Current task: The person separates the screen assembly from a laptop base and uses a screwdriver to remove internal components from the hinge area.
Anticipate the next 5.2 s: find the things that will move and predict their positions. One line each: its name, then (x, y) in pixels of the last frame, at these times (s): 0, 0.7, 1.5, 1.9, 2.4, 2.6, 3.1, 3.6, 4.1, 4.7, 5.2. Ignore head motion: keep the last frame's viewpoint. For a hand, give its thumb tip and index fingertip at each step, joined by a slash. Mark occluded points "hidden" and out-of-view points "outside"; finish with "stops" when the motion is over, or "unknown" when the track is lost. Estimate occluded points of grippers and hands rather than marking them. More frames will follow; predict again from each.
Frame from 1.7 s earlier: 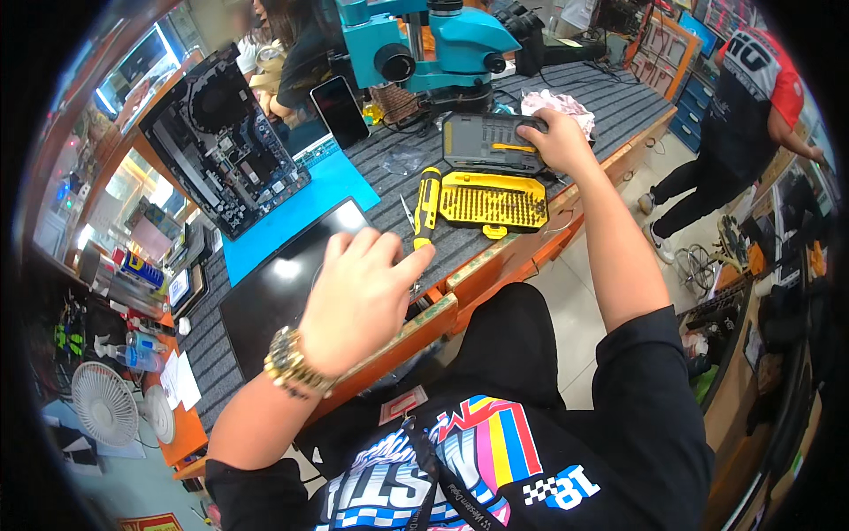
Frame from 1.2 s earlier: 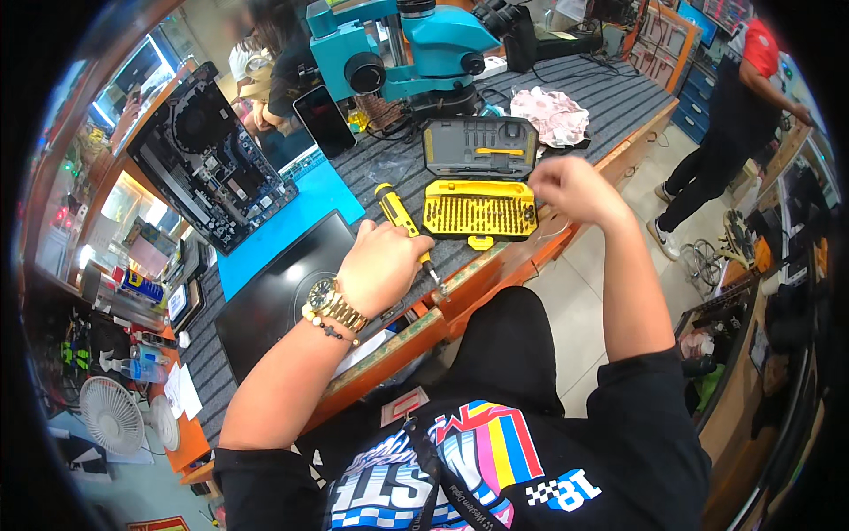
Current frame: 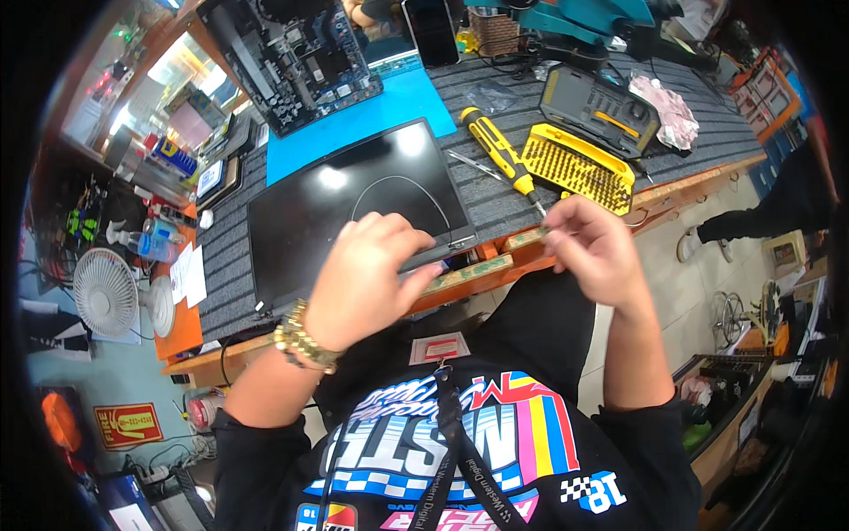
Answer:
black laptop screen assembly: (356, 215) (356, 249) (357, 247) (356, 247) (355, 247) (355, 246) (356, 247) (355, 237) stops
small metal socket bit: (544, 231) (474, 317) (460, 325) (460, 326) (459, 324) (461, 326) (463, 326) (446, 331) (417, 326) (400, 316) hidden
left hand: (424, 270)/(422, 250) (404, 337)/(408, 322) (427, 340)/(424, 325) (427, 340)/(425, 325) (429, 339)/(428, 325) (429, 340)/(429, 326) (428, 336)/(428, 323) (448, 342)/(442, 322) (415, 332)/(410, 326) (403, 320)/(398, 321) (402, 314)/(394, 316)
right hand: (549, 236)/(548, 227) (482, 322)/(479, 310) (470, 330)/(467, 321) (473, 328)/(467, 320) (471, 332)/(467, 321) (472, 330)/(471, 321) (470, 325)/(474, 321) (460, 331)/(465, 324) (624, 167)/(627, 156) (599, 172)/(604, 168) (632, 154)/(651, 139)

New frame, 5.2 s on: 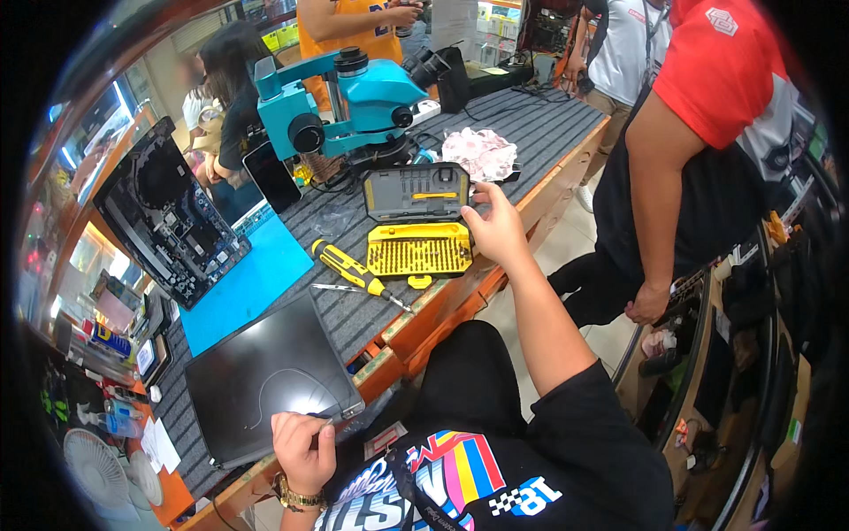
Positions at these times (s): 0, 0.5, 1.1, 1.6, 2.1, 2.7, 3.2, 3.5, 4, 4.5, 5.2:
black and yellow screwdriver bit case: (418, 224) (415, 223) (415, 223) (418, 225) (419, 242) (415, 246) (418, 247) (423, 242) (415, 241) stops
left hand: (330, 426)/(325, 430) (326, 426)/(323, 430) (330, 427)/(327, 428) (329, 426)/(327, 427) (328, 427)/(328, 427) (312, 430)/(310, 428) (311, 429)/(309, 429) (315, 429)/(313, 429) (315, 431)/(313, 430) (271, 448)/(274, 446) (231, 432)/(240, 430)
right hand: (461, 209)/(475, 185) (458, 199)/(470, 174) (454, 239)/(457, 218) (458, 190)/(470, 167) (457, 261)/(464, 230) (441, 283)/(441, 218) (443, 283)/(447, 217) (446, 278)/(451, 215) (431, 211)/(432, 182) (427, 156)/(431, 153) (418, 160)/(422, 151)

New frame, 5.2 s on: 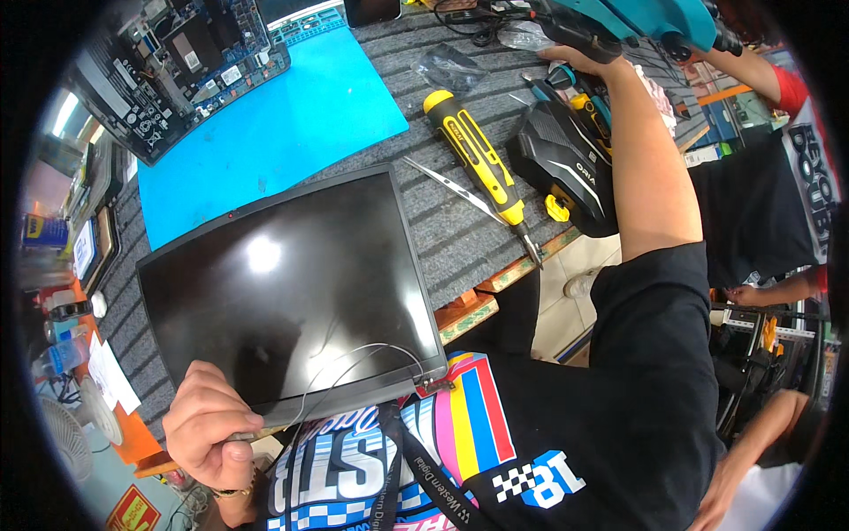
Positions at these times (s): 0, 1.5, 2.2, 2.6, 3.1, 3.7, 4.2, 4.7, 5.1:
black and yellow screwdriver bit case: (568, 169) (568, 169) (568, 169) (568, 169) (568, 169) (568, 169) (568, 169) (578, 166) (587, 163)
black-handled screwdriver: hidden hidden (642, 57) (640, 81) (658, 112) (656, 185) (640, 244) (611, 261) (638, 268)
small metal socket bit: (243, 435) (254, 432) hidden hidden (271, 440) (301, 459) (223, 529) hidden hidden
right hand: (548, 48)/(552, 42) (613, 38)/(612, 42) (641, 29)/(632, 16) (625, 35)/(617, 38) (644, 61)/(629, 65) (648, 128)/(634, 135) (643, 184)/(628, 192) (624, 228)/(610, 239) (664, 209)/(649, 210)

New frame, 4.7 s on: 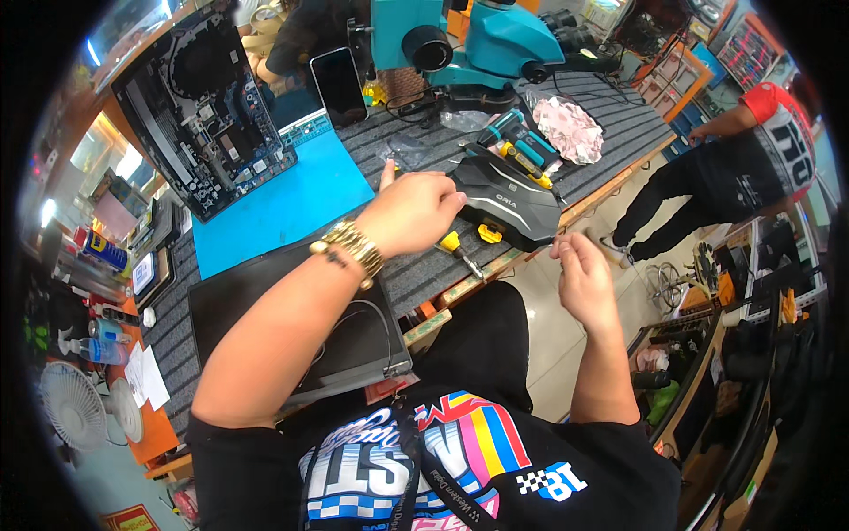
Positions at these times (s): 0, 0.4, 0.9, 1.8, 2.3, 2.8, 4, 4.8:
black and yellow screwdriver bit case: (507, 199) (510, 195) (510, 179) stops
black-handled screwdriver: (562, 272) (586, 270) (557, 215) hidden hidden hidden (383, 291) (465, 310)
small metal socket bit: hidden hidden hidden (274, 376) (272, 378) (276, 373) (378, 298) (455, 288)
left hand: (460, 199)/(445, 214) (476, 155)/(460, 182) (433, 156)/(422, 185) (268, 376)/(282, 383) (260, 378)/(277, 385) (266, 373)/(281, 376) (362, 314)/(367, 297) (302, 394)/(280, 340)
right hand: (566, 240)/(557, 254) (595, 211)/(581, 217) (535, 196)/(533, 190) (487, 203)/(489, 198) (483, 206)/(483, 200) (500, 208)/(491, 191) (357, 328)/(365, 255) (439, 338)/(448, 323)

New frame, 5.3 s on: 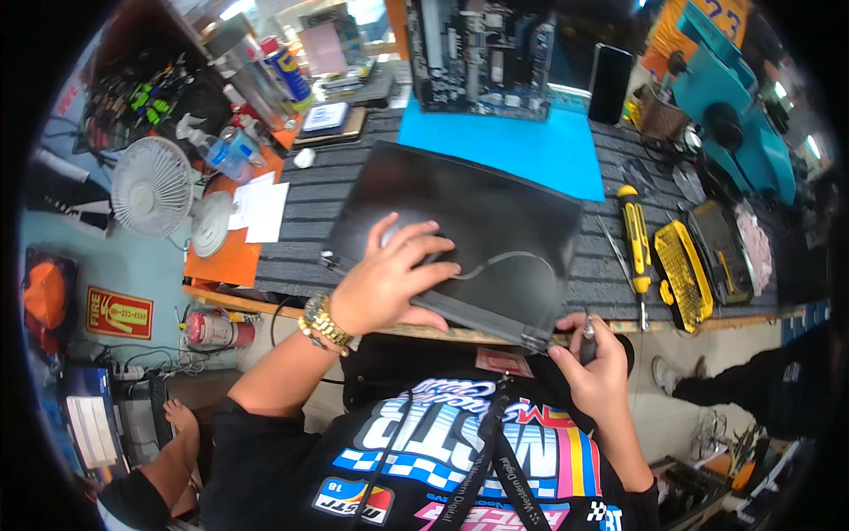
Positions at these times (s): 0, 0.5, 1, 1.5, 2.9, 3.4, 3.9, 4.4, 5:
black-handled screwdriver: (588, 340) (592, 358) (564, 360) (559, 361) (537, 354) (526, 345) stops
small metal socket bit: (588, 317) (560, 335) (526, 344) (521, 346) (512, 341) (501, 332) (503, 333) (497, 332) (502, 339)
left hand: (441, 330)/(450, 271) (495, 368)/(478, 338) (504, 347)/(512, 336) (501, 351)/(511, 338) (496, 346)/(501, 337) (487, 338)/(493, 333) (488, 337)/(495, 333) (484, 336)/(493, 331) (488, 346)/(498, 332)
right hand: (553, 351)/(567, 332) (592, 371)/(593, 347) (561, 372)/(569, 357) (558, 372)/(563, 357) (539, 366)/(549, 362) (530, 360)/(543, 353) (531, 362)/(545, 355) (530, 350)/(533, 351) (531, 360)/(535, 362)

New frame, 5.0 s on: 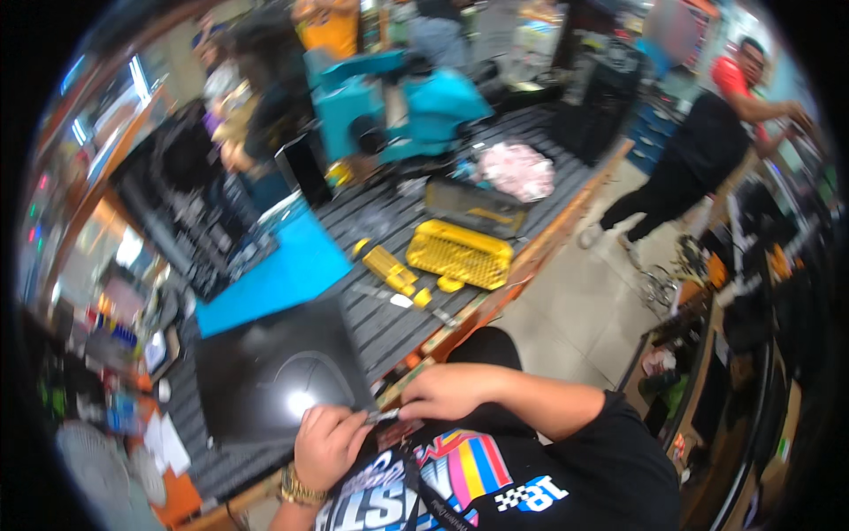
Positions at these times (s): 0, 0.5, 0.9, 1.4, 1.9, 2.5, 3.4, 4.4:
black-handled screwdriver: (395, 413) (422, 405) (421, 405) (423, 406) stops
small metal socket bit: (371, 418) (391, 415) (390, 414) (392, 415) (392, 416) (396, 418) stops
right hand: (403, 417)/(415, 412) (418, 416)/(429, 409) (419, 417)/(427, 410) (421, 418)/(430, 409) (421, 420)/(432, 409) (424, 424)/(434, 408) (428, 418)/(439, 410) (425, 417)/(435, 407)

